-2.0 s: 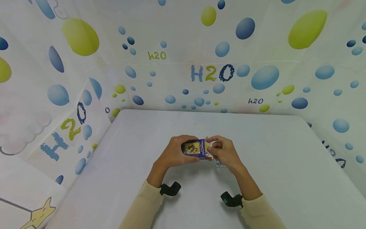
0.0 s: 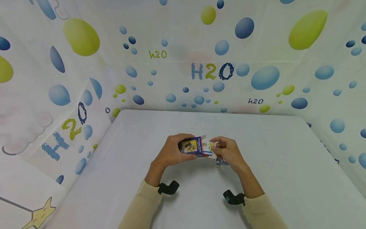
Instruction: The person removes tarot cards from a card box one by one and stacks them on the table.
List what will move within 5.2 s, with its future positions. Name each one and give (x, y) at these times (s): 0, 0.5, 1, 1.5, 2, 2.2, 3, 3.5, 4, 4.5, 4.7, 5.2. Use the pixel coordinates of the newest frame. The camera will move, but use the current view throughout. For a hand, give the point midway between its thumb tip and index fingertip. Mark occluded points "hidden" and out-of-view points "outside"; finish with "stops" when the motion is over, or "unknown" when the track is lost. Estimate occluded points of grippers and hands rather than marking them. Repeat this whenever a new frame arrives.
white tarot card with red, blue and yellow figures: (209, 149) (208, 148) (208, 147) (209, 146) (209, 145) (209, 145) (212, 150) (212, 151) (213, 151) (214, 149) (216, 147) (220, 145)
right hand: (206, 144) (208, 144) (209, 143) (211, 143) (211, 144) (211, 144) (210, 144) (209, 145) (211, 146) (214, 145) (217, 143) (222, 141)

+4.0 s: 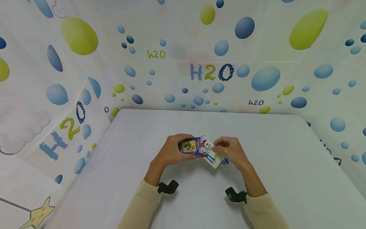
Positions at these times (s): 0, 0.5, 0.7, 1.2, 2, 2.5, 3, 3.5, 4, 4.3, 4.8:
white tarot card with red, blue and yellow figures: (211, 152) (213, 149) (215, 147) (220, 146) (223, 151) stops
right hand: (209, 146) (213, 145) (215, 144) (220, 142) (223, 147) (223, 150) (224, 154) stops

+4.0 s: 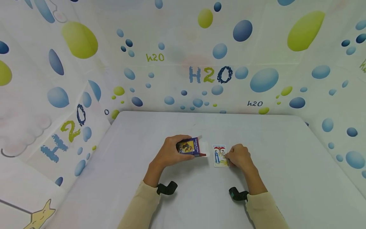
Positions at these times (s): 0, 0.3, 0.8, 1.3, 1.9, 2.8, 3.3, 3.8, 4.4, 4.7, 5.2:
purple tarot card box: (188, 147) (187, 147) (187, 146) (189, 146) (192, 148) (195, 149) (194, 149) (193, 149) (191, 147) stops
left hand: (188, 147) (189, 147) (188, 147) (190, 147) (193, 149) (196, 151) (195, 150) (194, 150) (193, 148) stops
right hand: (223, 157) (224, 157) (223, 156) (225, 153) (206, 146) (203, 148) (201, 146) (202, 145) (205, 144) (206, 144) (208, 144)

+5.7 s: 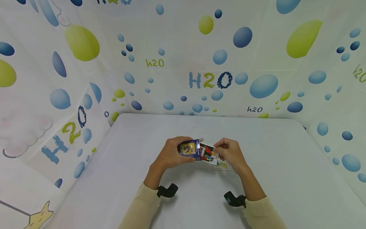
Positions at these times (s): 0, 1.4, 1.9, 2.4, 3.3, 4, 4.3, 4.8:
black tarot card with yellow and red artwork: (208, 153) (210, 155) (211, 156) (211, 157) (211, 156) (213, 152) (218, 150) (221, 153)
right hand: (210, 148) (209, 149) (207, 149) (207, 150) (208, 151) (214, 147) (218, 145) (220, 146)

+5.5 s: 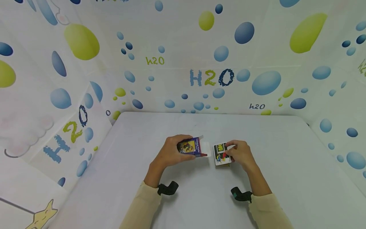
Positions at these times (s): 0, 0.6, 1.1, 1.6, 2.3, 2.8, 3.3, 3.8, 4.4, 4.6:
black tarot card with yellow and red artwork: (222, 154) (222, 155) (222, 156) (223, 156) (223, 156) (222, 164) stops
right hand: (221, 148) (221, 151) (220, 152) (220, 152) (220, 150) (217, 143) (206, 143) (199, 146) stops

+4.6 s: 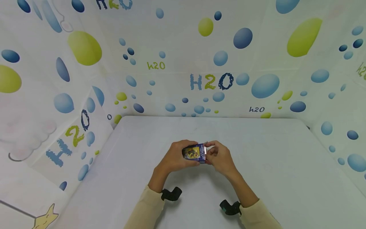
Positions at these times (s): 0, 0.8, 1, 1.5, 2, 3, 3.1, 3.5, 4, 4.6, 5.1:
purple tarot card box: (194, 153) (192, 152) (191, 152) (190, 151) stops
white and yellow tarot card with a dark cloaked figure: hidden (207, 152) (207, 152) (207, 152) (208, 151) (209, 152) (209, 152) (210, 152) (211, 153) (212, 156) (214, 158)
left hand: (195, 154) (193, 153) (193, 152) (192, 151) stops
right hand: (201, 151) (202, 149) (202, 149) (205, 148) (208, 147) (214, 148) (213, 148) (210, 148) (209, 148) (208, 150) (212, 152)

